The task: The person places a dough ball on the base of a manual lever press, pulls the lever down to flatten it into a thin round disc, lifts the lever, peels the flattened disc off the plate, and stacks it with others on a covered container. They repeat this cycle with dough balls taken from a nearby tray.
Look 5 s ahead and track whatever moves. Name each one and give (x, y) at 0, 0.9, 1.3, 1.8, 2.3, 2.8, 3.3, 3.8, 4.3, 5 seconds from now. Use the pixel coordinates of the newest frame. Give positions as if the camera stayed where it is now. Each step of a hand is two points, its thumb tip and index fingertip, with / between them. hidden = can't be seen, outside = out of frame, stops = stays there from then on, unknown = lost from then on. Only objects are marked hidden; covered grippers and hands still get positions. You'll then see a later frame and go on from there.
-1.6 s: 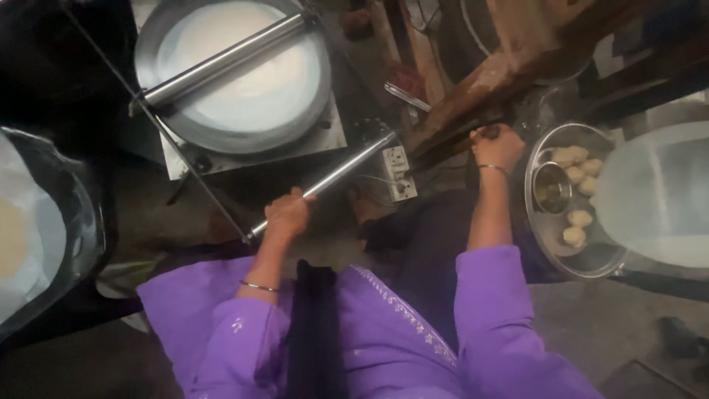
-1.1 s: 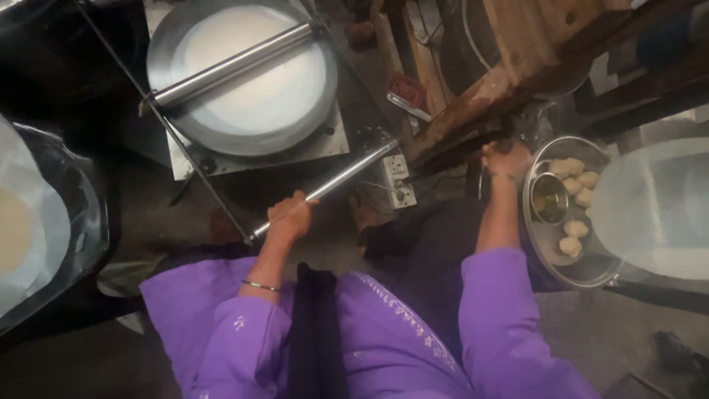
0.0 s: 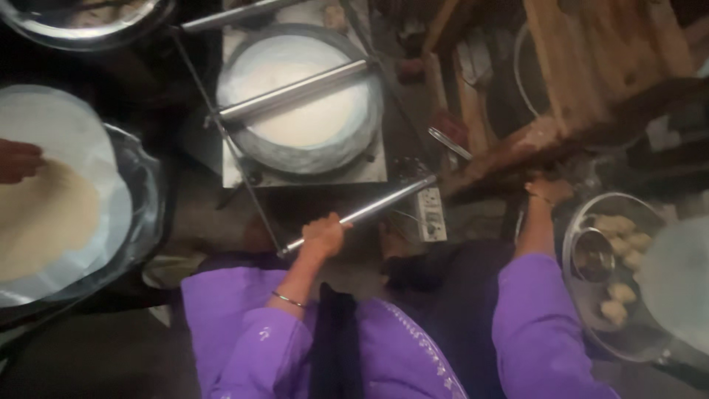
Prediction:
left hand: (351, 223)/(333, 223) (352, 223)/(336, 223) (358, 224)/(341, 223) (272, 171)/(272, 186) (220, 183)/(217, 183) (235, 169)/(232, 165) (228, 168)/(232, 161) (232, 170)/(233, 164) (229, 168)/(231, 161) (237, 169)/(233, 164)
right hand: (521, 173)/(544, 169) (526, 162)/(577, 182) (470, 155)/(482, 147) (379, 215)/(378, 204) (375, 211)/(375, 202) (374, 207)/(374, 198) (375, 207)/(376, 201) (377, 207)/(378, 201) (378, 207)/(377, 203) (376, 215)/(378, 204)

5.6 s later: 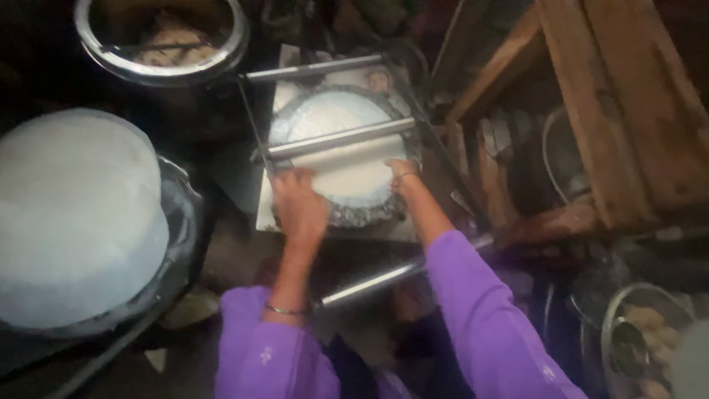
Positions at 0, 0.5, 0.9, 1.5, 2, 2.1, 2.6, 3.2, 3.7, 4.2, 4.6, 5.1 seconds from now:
round translucent plastic sheet: (343, 150) (343, 148) (350, 144) (362, 147) (391, 180) (398, 171) (338, 213) (213, 155) (185, 160) (199, 157) (208, 141) (185, 84)
round translucent plastic sheet: hidden hidden hidden (353, 125) (353, 125) (353, 125) (353, 125) (354, 155) (348, 152) (358, 151) (394, 158) hidden
flattened dough disc: (343, 155) (343, 155) (343, 155) (343, 155) (343, 155) (343, 155) (343, 155) (344, 152) (343, 149) (354, 152) (380, 163) (73, 180)
left hand: (314, 194)/(312, 173) (317, 188)/(317, 169) (320, 191)/(321, 176) (328, 190)/(329, 175) (349, 193)/(357, 176) (348, 191)/(357, 180) (293, 241)/(303, 242) (227, 214)/(218, 203) (209, 214)/(202, 204) (219, 208)/(210, 201) (225, 195)/(227, 192) (201, 186)/(206, 173)
right hand: (382, 155)/(387, 163) (388, 153)/(394, 156) (386, 152)/(399, 151) (396, 166)/(395, 165) (448, 205)/(445, 202) (476, 187)/(455, 196) (439, 180)/(429, 185) (392, 158)/(397, 164) (392, 149)/(394, 153) (408, 174)/(409, 169) (475, 158)/(475, 166) (268, 123)/(264, 120)

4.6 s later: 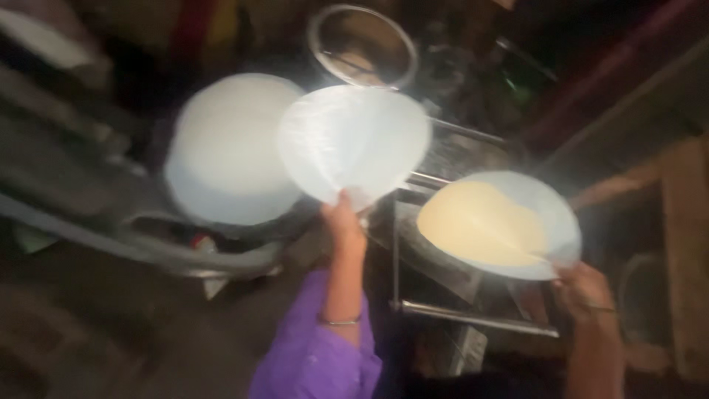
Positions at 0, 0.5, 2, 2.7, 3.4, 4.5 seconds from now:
round translucent plastic sheet: (354, 144) (397, 103) (456, 226) (439, 200) stops
round translucent plastic sheet: (500, 225) hidden (213, 170) stops
flattened dough disc: (482, 224) (280, 128) (202, 168) stops
left hand: (343, 189)/(342, 188) (359, 174)/(362, 166) (414, 233)/(392, 214) (411, 239)/(404, 237) (407, 233)/(405, 237) (404, 218)/(401, 211)
right hand: (556, 262)/(551, 268) (408, 152)/(404, 149) (476, 257)/(479, 247) (472, 225)/(484, 231) outside (419, 200)/(436, 195)

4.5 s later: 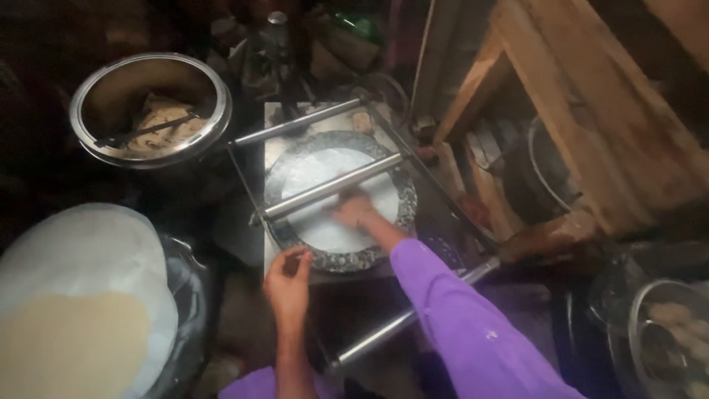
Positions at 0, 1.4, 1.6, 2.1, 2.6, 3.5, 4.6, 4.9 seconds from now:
round translucent plastic sheet: hidden outside outside outside outside outside (645, 353) (649, 343)
left hand: (308, 255)/(301, 250) (326, 247)/(325, 246) (333, 255)/(331, 256) (446, 337)/(442, 333) outside (620, 367)/(614, 353) (557, 348)/(556, 341) (559, 339)/(560, 329)
right hand: (324, 211)/(338, 191) outside outside outside outside outside/(679, 374) outside outside

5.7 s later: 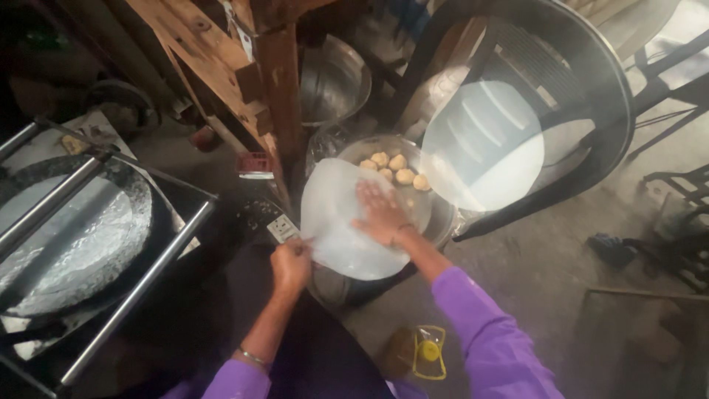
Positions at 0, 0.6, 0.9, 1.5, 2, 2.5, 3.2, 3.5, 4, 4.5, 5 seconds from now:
round translucent plastic sheet: (354, 219) (242, 201) (102, 220) outside outside outside outside outside outside outside outside
small dough ball: (411, 204) (414, 202) (401, 153) (125, 210) hidden hidden hidden hidden hidden hidden hidden
left hand: (309, 247)/(312, 241) (195, 257)/(195, 245) (77, 297)/(75, 288) outside outside outside outside outside outside outside (6, 321)/(3, 315)
right hand: (354, 224)/(360, 187) (406, 206)/(411, 194) (403, 146)/(397, 148) (120, 213)/(124, 206) (64, 256)/(80, 234) (91, 243)/(72, 227) (68, 242)/(63, 223) (58, 247)/(55, 223) (79, 251)/(66, 232) (84, 241)/(79, 217) (59, 249)/(67, 236)

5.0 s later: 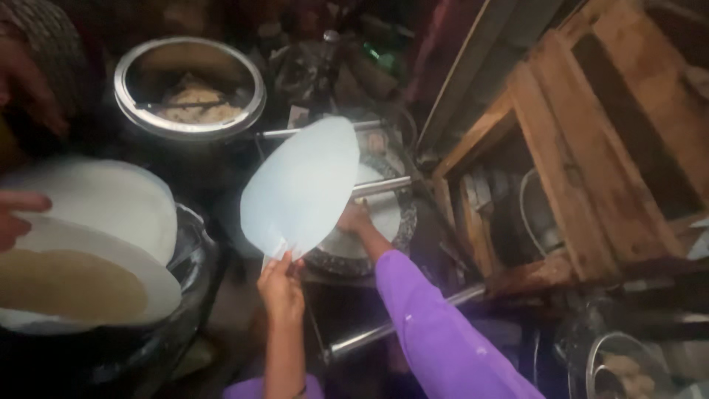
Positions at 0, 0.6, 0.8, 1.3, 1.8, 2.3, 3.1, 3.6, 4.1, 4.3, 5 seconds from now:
steel roller frame with lever handle: (358, 190) (358, 190) (358, 190) (358, 190) (358, 190) (358, 190) (358, 190) (352, 199) (375, 205) (376, 208) (356, 204)
round translucent plastic sheet: (301, 187) (332, 205) (373, 252) (392, 245) (371, 222) (349, 210) stops
left hand: (288, 254)/(284, 246) (299, 249)/(302, 241) (321, 254)/(326, 249) (340, 245)/(329, 236) (334, 246)/(324, 241) (332, 247)/(323, 238) (348, 249)/(336, 236) (392, 326)/(377, 323) (390, 327)/(370, 315) (386, 336)/(365, 325) (375, 345)/(355, 333)
right hand: (324, 218)/(328, 209) (394, 210)/(410, 176) (435, 257)/(438, 231) (446, 253)/(438, 253) (411, 245)/(407, 236) (377, 241)/(377, 248) (321, 231)/(345, 196) (411, 262)/(416, 259) (513, 282)/(511, 280) (530, 293)/(537, 296) (541, 295)/(549, 306)

